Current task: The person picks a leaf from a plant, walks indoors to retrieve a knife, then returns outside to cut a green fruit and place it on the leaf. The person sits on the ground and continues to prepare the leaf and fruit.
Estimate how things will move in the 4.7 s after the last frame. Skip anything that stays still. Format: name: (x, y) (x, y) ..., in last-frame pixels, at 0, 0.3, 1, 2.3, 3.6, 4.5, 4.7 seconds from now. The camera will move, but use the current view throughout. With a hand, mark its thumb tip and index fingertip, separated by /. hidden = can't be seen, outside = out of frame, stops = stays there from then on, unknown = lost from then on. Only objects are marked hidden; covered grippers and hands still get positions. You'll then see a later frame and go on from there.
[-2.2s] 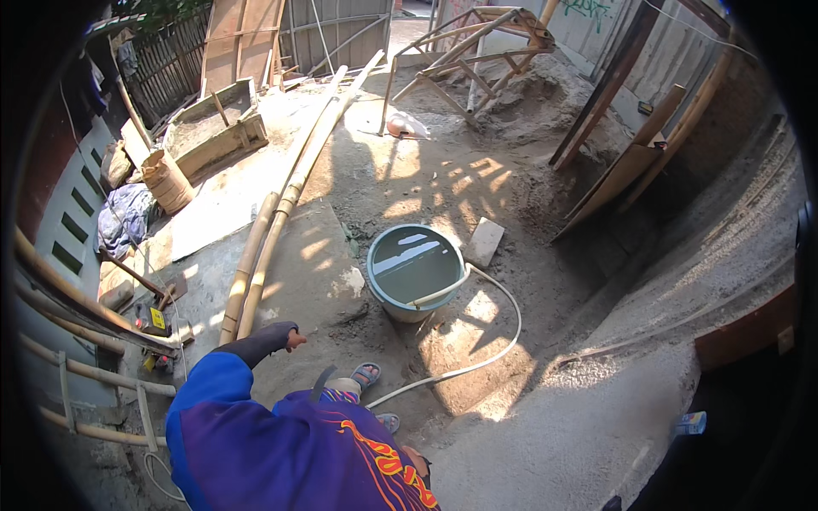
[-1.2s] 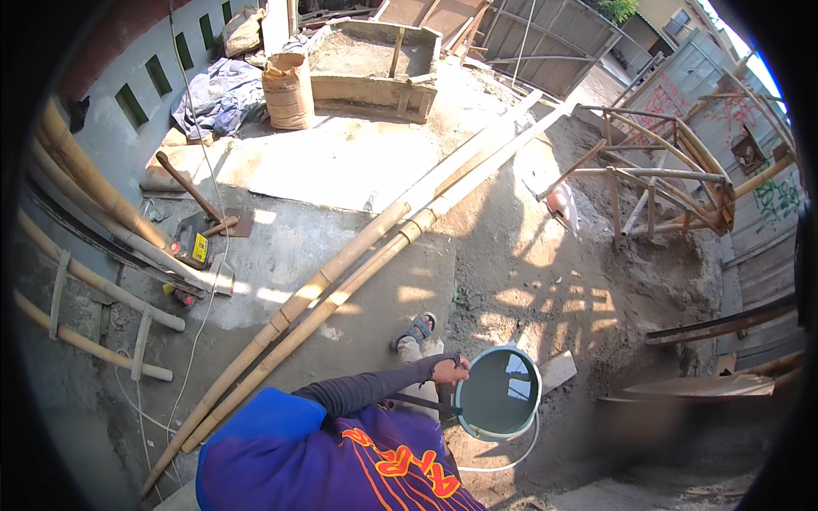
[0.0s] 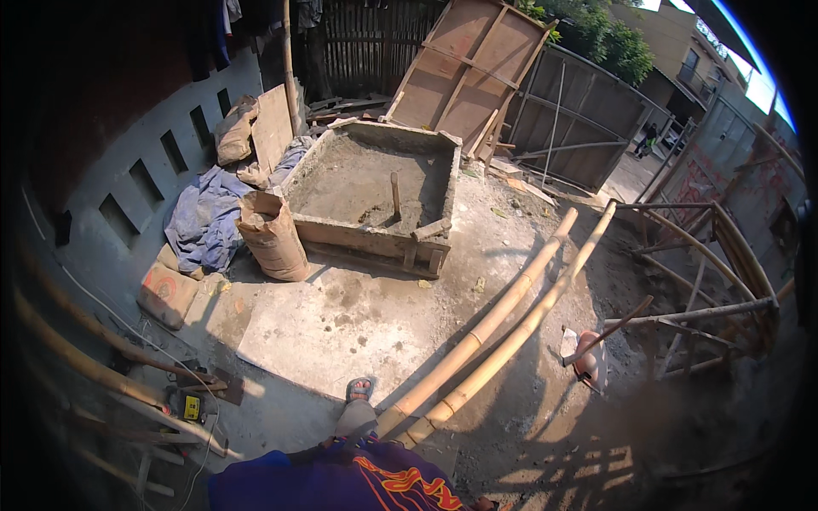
left hand: (363, 418)/(358, 417) (336, 339)/(337, 346) (399, 273)/(390, 276) (515, 47)/(519, 49) (456, 38)/(455, 37) (407, 69)/(408, 71) (405, 59)/(407, 60)
right hand: (474, 489)/(470, 493) (463, 397)/(461, 398) (505, 325)/(500, 331) (524, 166)/(524, 173) (486, 108)/(486, 111) (441, 40)/(441, 40) (438, 44)/(440, 42)

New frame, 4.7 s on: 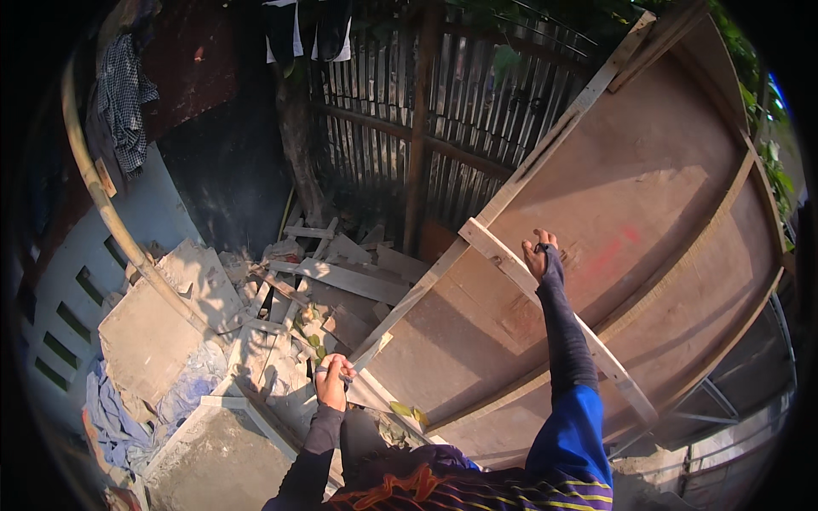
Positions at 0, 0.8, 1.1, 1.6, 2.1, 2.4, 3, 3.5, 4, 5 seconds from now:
large green leaf: hidden hidden hidden hidden hidden hidden hidden (510, 78) (468, 72) (428, 140)
left hand: (336, 357)/(342, 360) (464, 215)/(454, 197) (500, 234)/(494, 201) (491, 231)/(493, 210) (449, 114)/(446, 109) (478, 75)/(473, 73) (523, 86)/(525, 62) (503, 51)/(499, 50) (481, 40)/(480, 43) (445, 119)/(446, 125)
right hand: (526, 245)/(537, 233) outside outside (541, 263)/(550, 261) (517, 253)/(517, 263) (517, 256)/(517, 263) (511, 259)/(513, 265) (512, 259)/(513, 265) (515, 258)/(517, 265) (520, 256)/(523, 264)

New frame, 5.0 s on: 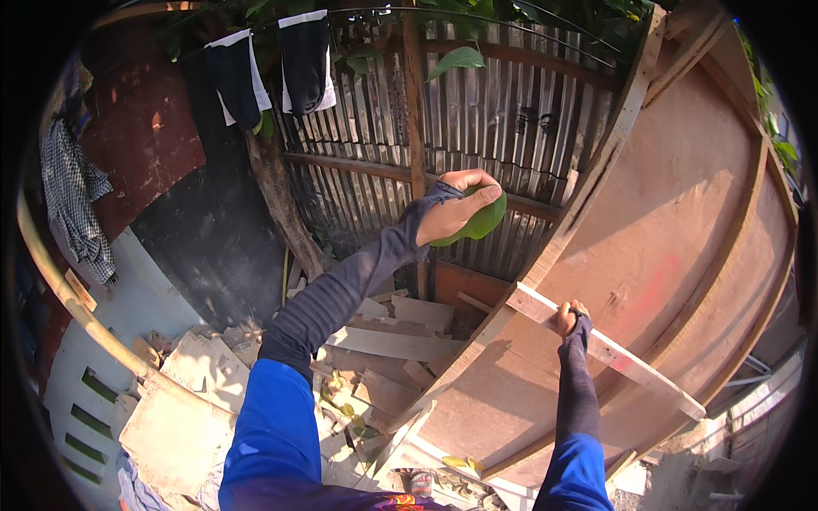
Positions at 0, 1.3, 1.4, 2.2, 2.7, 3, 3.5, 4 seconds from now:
large green leaf: (477, 220) outside outside outside outside hidden hidden hidden
left hand: (498, 189)/(494, 195) (602, 504)/(599, 505) (618, 505)/(615, 507) outside outside unknown
right hand: (567, 305)/(569, 311) outside outside outside outside unknown

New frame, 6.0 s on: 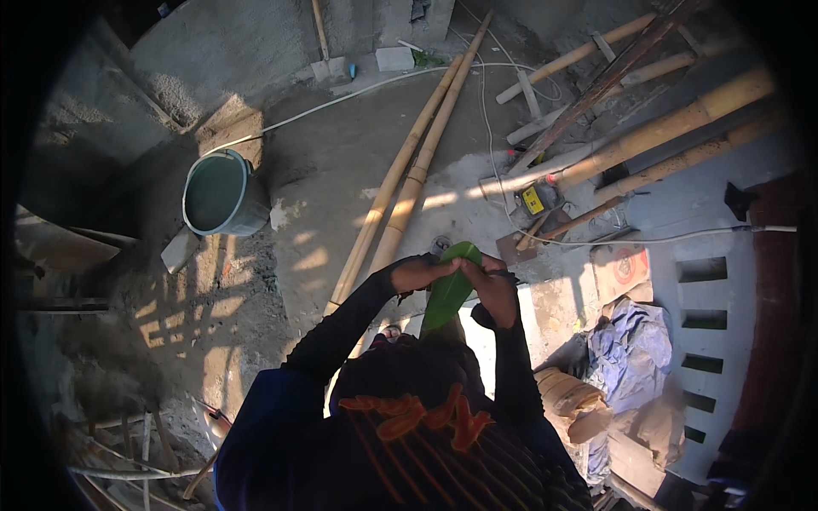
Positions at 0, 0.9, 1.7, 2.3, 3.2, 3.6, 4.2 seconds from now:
large green leaf: (450, 289) (529, 40) outside outside outside outside outside
left hand: (459, 267)/(443, 280) (490, 54)/(488, 64) outside outside outside outside outside
right hand: (464, 258)/(455, 256) (533, 39)/(529, 41) (512, 1)/outside outside outside outside outside

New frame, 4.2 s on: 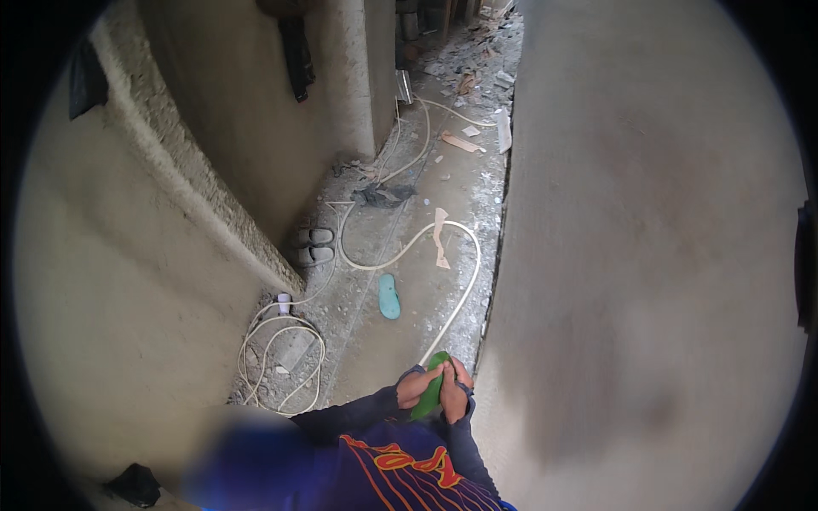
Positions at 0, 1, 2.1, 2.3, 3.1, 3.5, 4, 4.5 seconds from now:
large green leaf: (431, 387) (487, 120) (448, 59) (426, 45) (378, 33) (346, 34) (310, 30) (270, 32)
left hand: (440, 367)/(449, 374) (486, 114)/(490, 122) (448, 57)/(450, 59) (427, 43)/(430, 45) (379, 35)/(381, 39) (348, 34)/(353, 39) (308, 25)/(309, 29) (275, 29)/(277, 31)
right hand: (449, 364)/(448, 358) (491, 112)/(490, 115) (460, 60)/(460, 63) (453, 57)/(453, 59) (381, 26)/(381, 30) (347, 30)/(347, 34) (309, 28)/(310, 30) (268, 29)/(272, 33)

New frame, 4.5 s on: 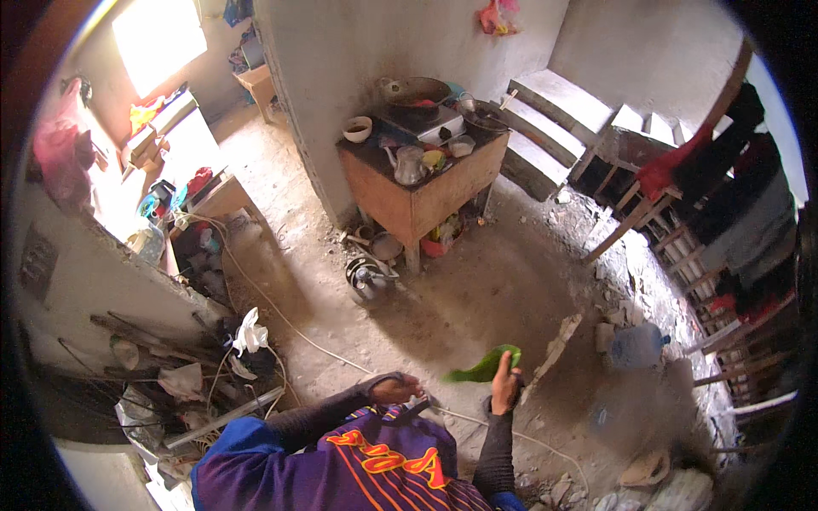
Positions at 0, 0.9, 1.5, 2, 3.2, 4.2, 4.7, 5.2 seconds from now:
large green leaf: (487, 367) (463, 197) (460, 180) (455, 192) (455, 203) (456, 187) (464, 192) (469, 196)
knife with red handle: hidden (437, 147) (437, 147) (437, 147) (428, 147) (483, 148) (469, 144) (469, 144)
small white and red container: (460, 147) (460, 147) (457, 163) (458, 164) (461, 131) stops
left hand: (417, 391)/(418, 396) (464, 190)/(470, 201) (459, 175)/(465, 185) (450, 188)/(457, 193) (454, 198)/(457, 209) (456, 183)/(459, 190) (463, 185)/(463, 198) (460, 192)/(469, 200)
right hand: (502, 357)/(499, 372) (482, 175)/(481, 176) (465, 167)/(464, 169) (465, 164)/(466, 167) (437, 147)/(435, 152) (489, 146)/(484, 148) (470, 145)/(470, 152) (471, 147)/(471, 153)

